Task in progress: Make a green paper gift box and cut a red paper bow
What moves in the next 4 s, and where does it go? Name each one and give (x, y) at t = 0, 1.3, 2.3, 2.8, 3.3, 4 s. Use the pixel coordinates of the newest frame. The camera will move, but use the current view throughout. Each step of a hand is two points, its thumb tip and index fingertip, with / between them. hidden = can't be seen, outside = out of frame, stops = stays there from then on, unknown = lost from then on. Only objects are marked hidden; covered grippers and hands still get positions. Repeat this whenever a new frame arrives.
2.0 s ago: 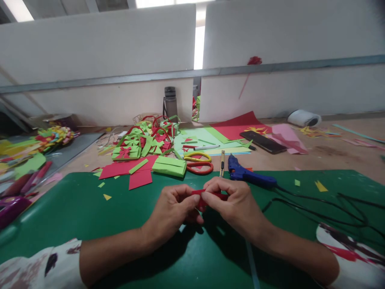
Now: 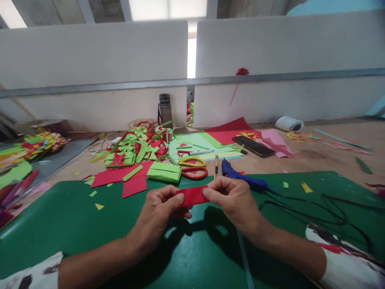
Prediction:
small folded red paper: (193, 196) (199, 207) (190, 198) (192, 196) (194, 203) (183, 197)
left hand: (188, 194)/(186, 202) (191, 206)/(188, 217) (181, 203)/(185, 210) (188, 201)/(191, 207) (188, 204)/(190, 210) (181, 206)/(176, 213)
right hand: (203, 190)/(210, 197) (193, 213)/(204, 221) (201, 198)/(203, 207) (202, 197)/(202, 205) (198, 206)/(194, 213) (202, 201)/(192, 190)

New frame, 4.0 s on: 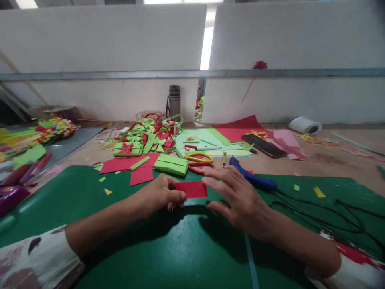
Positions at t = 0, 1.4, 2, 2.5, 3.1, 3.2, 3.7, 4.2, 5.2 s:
small folded red paper: (191, 189) (199, 192) (203, 204) (205, 200) (205, 200) (205, 200) (205, 201) (205, 202) (207, 192)
left hand: (189, 198)/(184, 205) (205, 194)/(198, 208) (217, 208)/(210, 218) (211, 203)/(212, 209) (210, 202)/(211, 210) (210, 202)/(211, 210) (211, 202)/(211, 211) (205, 201)/(206, 214) (209, 192)/(206, 201)
right hand: (210, 196)/(202, 184) (201, 205)/(201, 211) (209, 200)/(212, 214) (210, 195)/(212, 206) (209, 194)/(211, 204) (210, 194)/(211, 204) (209, 194)/(210, 203) (206, 194)/(205, 190) (213, 186)/(212, 195)

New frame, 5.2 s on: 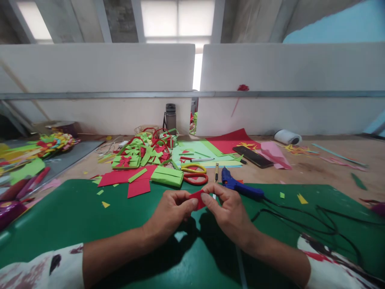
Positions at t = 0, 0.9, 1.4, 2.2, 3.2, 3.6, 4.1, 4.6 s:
small folded red paper: (198, 200) (195, 205) (198, 208) (194, 212) (199, 204) (207, 231) (202, 227) (200, 219)
left hand: (200, 200)/(198, 209) (193, 202)/(192, 209) (190, 201)/(189, 211) (190, 210)/(193, 219) (183, 202)/(183, 211) (193, 220)/(200, 225) (195, 223)/(196, 232) (195, 215)/(194, 226)
right hand: (203, 194)/(202, 203) (196, 200)/(196, 205) (201, 201)/(202, 210) (199, 207)/(198, 218) (207, 196)/(208, 206) (206, 218)/(214, 225) (212, 221)/(208, 223) (203, 214)/(198, 216)

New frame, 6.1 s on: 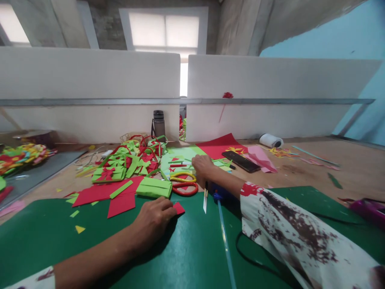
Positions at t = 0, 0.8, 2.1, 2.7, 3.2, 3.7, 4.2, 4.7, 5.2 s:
small folded red paper: (178, 210) (176, 219) stops
white marker pen: hidden (199, 191) (197, 200) (201, 197) (196, 201) (191, 201) (190, 203) (196, 199) (198, 200)
left hand: (173, 211)/(177, 215) (171, 245)/(173, 235) (175, 262)/(176, 233) (173, 254)/(176, 232) (174, 265)/(175, 234) (175, 266)/(175, 234) (176, 267)/(175, 237) (174, 265)/(176, 231) (174, 264)/(175, 235)
right hand: (192, 169)/(191, 163) (188, 193)/(187, 192) (185, 208)/(188, 211) (188, 195)/(184, 191) (181, 207)/(183, 210) (176, 206)/(179, 210) (175, 208)/(176, 213) (184, 206)/(186, 210) (186, 207)/(190, 212)

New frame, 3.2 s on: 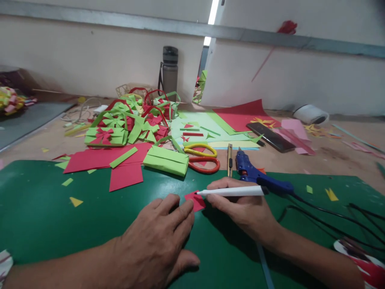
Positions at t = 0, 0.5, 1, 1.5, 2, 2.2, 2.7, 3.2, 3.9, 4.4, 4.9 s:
white marker pen: (232, 192) (225, 191) (225, 193) (232, 188) (235, 190) (235, 190) (232, 190) (241, 184) (229, 190) stops
right hand: (206, 194)/(206, 196) (201, 193)/(202, 194) (199, 195)/(198, 199) (209, 191)/(211, 196) (212, 194)/(217, 199) (212, 194)/(217, 199) (212, 194)/(215, 200) (217, 186)/(219, 191) (207, 191)/(209, 195) stops

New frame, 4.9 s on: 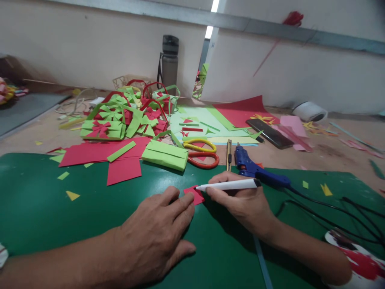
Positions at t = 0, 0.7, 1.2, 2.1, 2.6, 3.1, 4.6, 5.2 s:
small folded red paper: (194, 196) (194, 196) (194, 196) (194, 196) (194, 196) (194, 196) (193, 188) (189, 181)
white marker pen: (228, 185) (231, 186) (233, 187) (235, 186) (279, 192) (265, 209) stops
scissors with red and yellow handles: (196, 151) (196, 151) (196, 151) (196, 151) (196, 151) (196, 151) (193, 148) (230, 134)
left hand: (195, 248)/(196, 211) (196, 248)/(196, 210) (194, 246)/(196, 211) (194, 245)/(196, 210) (197, 248)/(198, 216) (197, 248)/(198, 218) (192, 192)/(197, 195) (191, 186)/(187, 195)
right hand: (208, 187)/(210, 191) (209, 187)/(214, 195) (211, 188)/(216, 195) (213, 188)/(219, 195) (234, 172)/(224, 169) (224, 171)/(211, 169) (196, 155)/(191, 145) (267, 140)/(234, 127)

